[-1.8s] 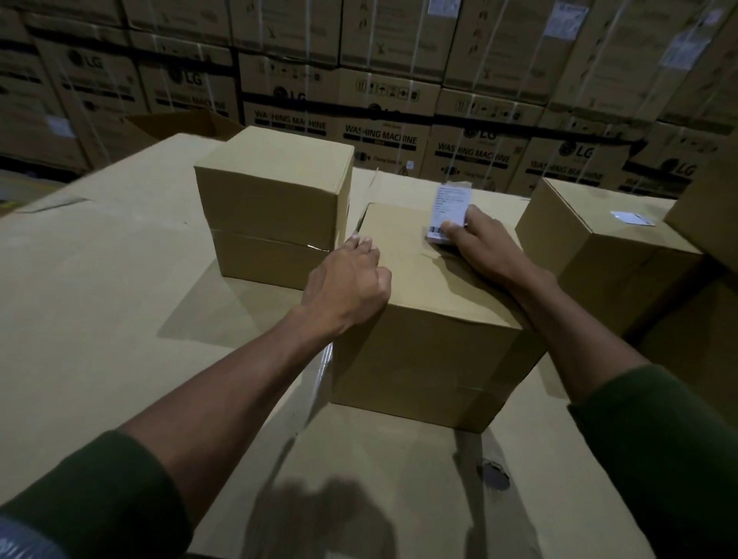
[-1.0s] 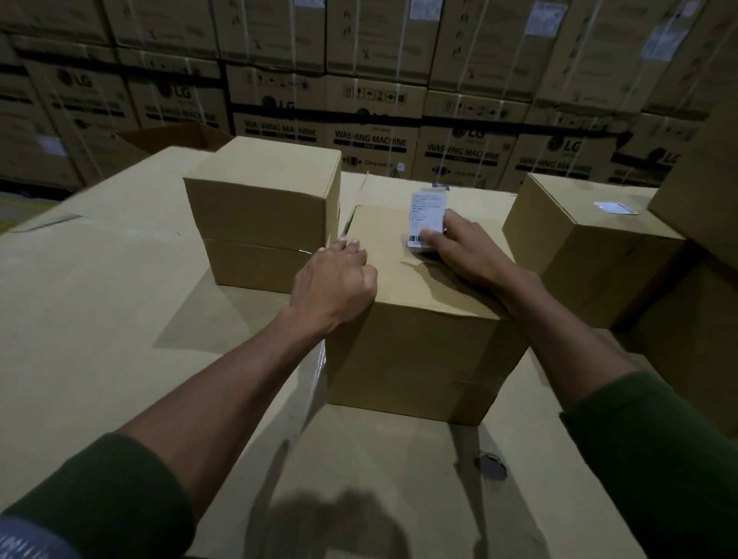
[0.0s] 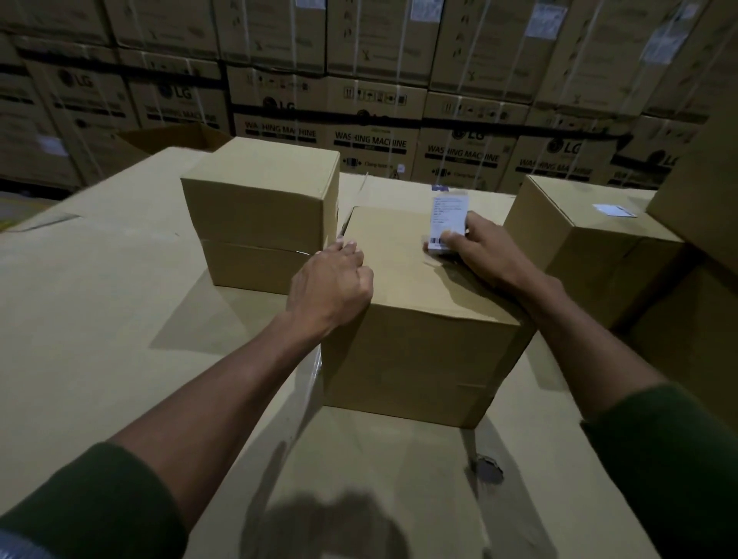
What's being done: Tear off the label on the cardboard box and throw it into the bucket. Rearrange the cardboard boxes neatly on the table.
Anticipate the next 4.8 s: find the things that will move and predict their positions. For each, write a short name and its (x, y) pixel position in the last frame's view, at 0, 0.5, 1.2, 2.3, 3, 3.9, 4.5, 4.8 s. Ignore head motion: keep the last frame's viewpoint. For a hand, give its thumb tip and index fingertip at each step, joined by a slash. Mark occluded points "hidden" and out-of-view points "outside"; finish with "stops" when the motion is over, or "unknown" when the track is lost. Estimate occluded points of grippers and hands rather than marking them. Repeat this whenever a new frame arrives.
plain cardboard box: (417, 317) (417, 317) (417, 317) (417, 317) (417, 317) (417, 317) (417, 317) (435, 323)
white barcode label: (447, 222) (455, 229) (428, 218) outside outside hidden hidden hidden
left hand: (363, 269)/(361, 253) (361, 267)/(360, 255) (361, 266)/(362, 256) (624, 383)/(622, 333) outside (709, 476)/(695, 459) (498, 364)/(494, 352) (399, 348)/(402, 297)
right hand: (446, 232)/(446, 225) (454, 239)/(451, 228) (429, 228)/(426, 219) outside outside outside (586, 341)/(581, 336) (498, 345)/(514, 295)

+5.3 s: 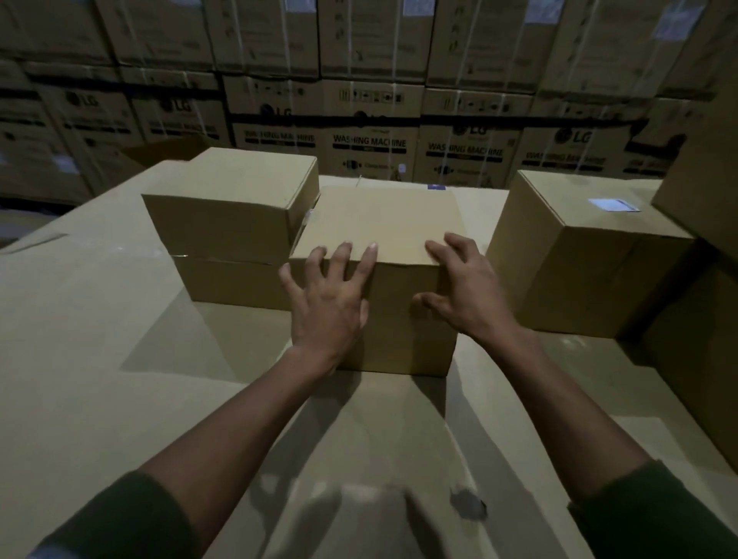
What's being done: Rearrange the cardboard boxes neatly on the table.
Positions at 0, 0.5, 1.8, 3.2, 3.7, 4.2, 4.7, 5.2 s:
plain cardboard box: (378, 274) (367, 241) (356, 226) (363, 229) stops
small taped cardboard box: (586, 251) (586, 251) (586, 251) (580, 253) (568, 251) (558, 263) (566, 299) (546, 365)
white barcode label: (613, 204) (613, 204) (613, 204) (615, 204) (587, 204) (575, 215) (584, 246) (563, 299)
left hand: (362, 305)/(367, 246) (321, 215)/(319, 194) (293, 203)/(289, 202) (605, 252)/(602, 205) (542, 232)/(556, 204) (549, 254)/(549, 218) (555, 302)/(552, 251) (520, 401)/(503, 327)
right hand: (419, 295)/(432, 241) (401, 257)/(414, 213) (390, 232)/(411, 189) (663, 210)/(680, 193) (693, 221)/(719, 200) (645, 257)/(668, 232) (674, 308)/(704, 275) (681, 405)/outside

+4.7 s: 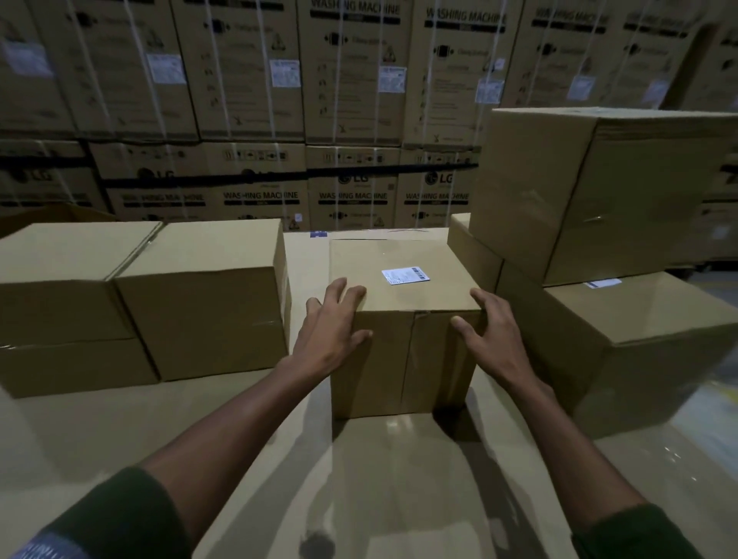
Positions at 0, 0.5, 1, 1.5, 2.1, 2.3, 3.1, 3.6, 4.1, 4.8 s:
small taped cardboard box: (404, 323) (359, 409) (298, 468) (278, 466) (256, 485) (262, 474) (243, 487) (230, 489) (224, 484) (235, 467)
white barcode label: (405, 275) (352, 347) (303, 394) (293, 387) (273, 392) (272, 384) (239, 392) (228, 384) (204, 385) (207, 375)
left hand: (369, 330)/(361, 286) (310, 432)/(291, 366) (252, 528)/(249, 479) (248, 490)/(266, 463) (174, 417)/(223, 382) (171, 410)/(209, 379) (179, 444)/(174, 438) (193, 455)/(195, 435) (225, 451)/(199, 456) (143, 423)/(135, 376)
right hand: (456, 319)/(475, 288) (437, 403)/(472, 355) (404, 399)/(417, 381) (378, 392)/(399, 362) (364, 387)/(347, 364) (356, 378)/(357, 355) (351, 391)/(394, 375) (316, 392)/(355, 356) (293, 380)/(321, 353) (230, 363)/(247, 323)

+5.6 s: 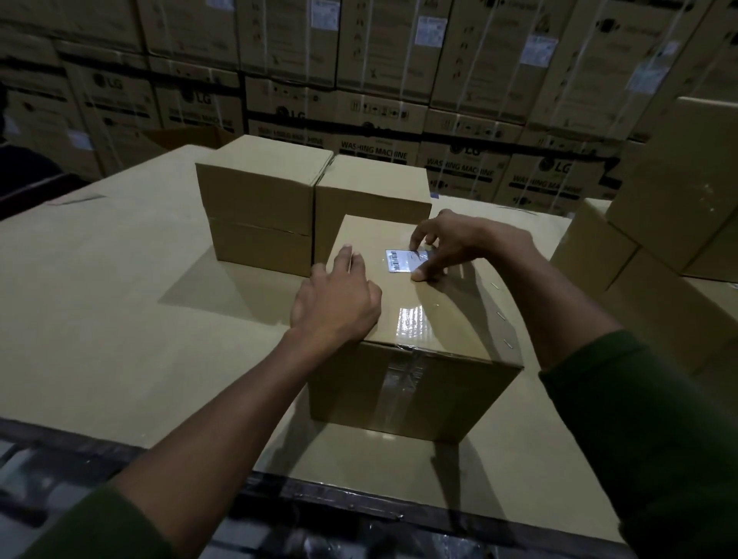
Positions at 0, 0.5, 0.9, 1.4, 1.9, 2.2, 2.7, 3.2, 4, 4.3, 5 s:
white barcode label: (406, 260) (405, 260) (406, 256) (411, 255) (424, 229) (398, 231) (428, 236) (404, 247) (424, 237) (389, 237) (418, 241)
left hand: (372, 281)/(356, 250) (372, 277)/(357, 251) (372, 274)/(357, 252) (369, 270)/(354, 259) (353, 286)/(350, 265) (353, 289)/(348, 263) (352, 291)/(349, 268) stops
right hand: (412, 273)/(411, 249) (414, 273)/(411, 248) (412, 276)/(409, 243) (418, 265)/(422, 234) (425, 235)/(421, 237) (400, 234)/(401, 241) (433, 240)/(431, 242) (411, 252)/(407, 255) (429, 241)/(425, 241) (394, 243)/(391, 244) (421, 246)/(418, 246)

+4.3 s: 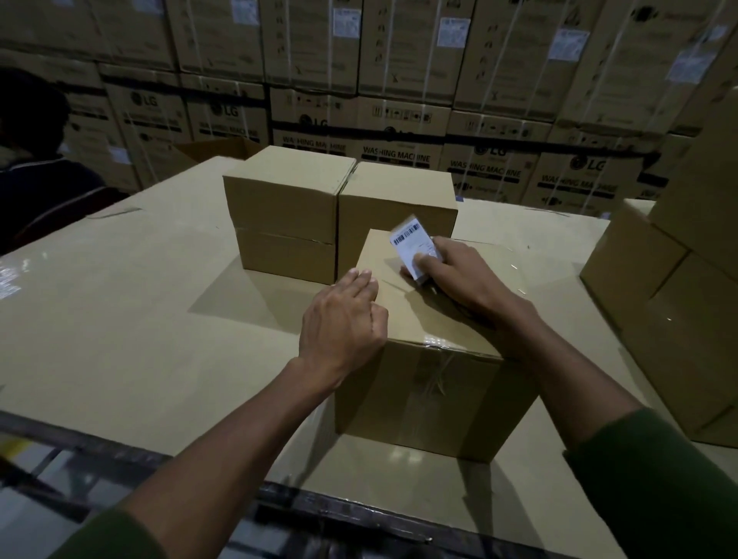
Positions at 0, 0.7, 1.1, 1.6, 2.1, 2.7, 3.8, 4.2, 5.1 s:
small taped cardboard box: (430, 343) (430, 343) (430, 343) (430, 343) (430, 343) (430, 343) (430, 343) (435, 340) (528, 285)
white barcode label: (415, 247) (446, 251) (423, 257) (546, 267) outside hidden hidden hidden hidden
left hand: (377, 306)/(373, 282) (377, 305)/(373, 282) (378, 307)/(371, 300) (460, 307)/(461, 286) outside outside (444, 333)/(434, 322) (407, 328)/(394, 302) (515, 270)/(501, 248)
right hand: (420, 253)/(417, 254) (449, 256)/(445, 256) (428, 262)/(431, 267) (549, 279)/(555, 268) outside outside (554, 345)/(542, 334) (493, 354)/(499, 320) (563, 299)/(587, 257)

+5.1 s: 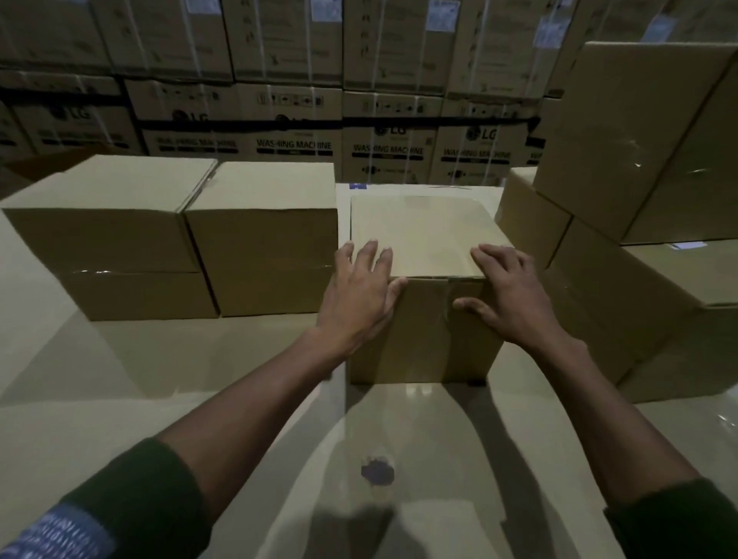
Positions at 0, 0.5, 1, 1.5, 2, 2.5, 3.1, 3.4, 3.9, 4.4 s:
small taped cardboard box: (424, 286) (407, 252) (397, 231) (394, 223) (393, 220) (419, 200) stops
cardboard box with white sticker: (646, 141) (646, 141) (646, 141) (646, 141) (646, 141) (646, 141) (646, 141) (664, 156) (664, 158) (678, 151)
left hand: (400, 278)/(385, 252) (310, 228)/(313, 201) (314, 235)/(314, 208) (313, 235)/(316, 207) (314, 233)/(316, 209) (353, 213)/(349, 183) (596, 188)/(591, 137) (728, 115)/outside (673, 112)/(720, 49) (649, 111)/(682, 58)
right hand: (458, 299)/(476, 247) (434, 259)/(447, 216) (420, 239)/(432, 200) (415, 232)/(427, 195) (414, 232)/(427, 193) (449, 190)/(454, 176) (697, 161)/(683, 158) outside outside outside

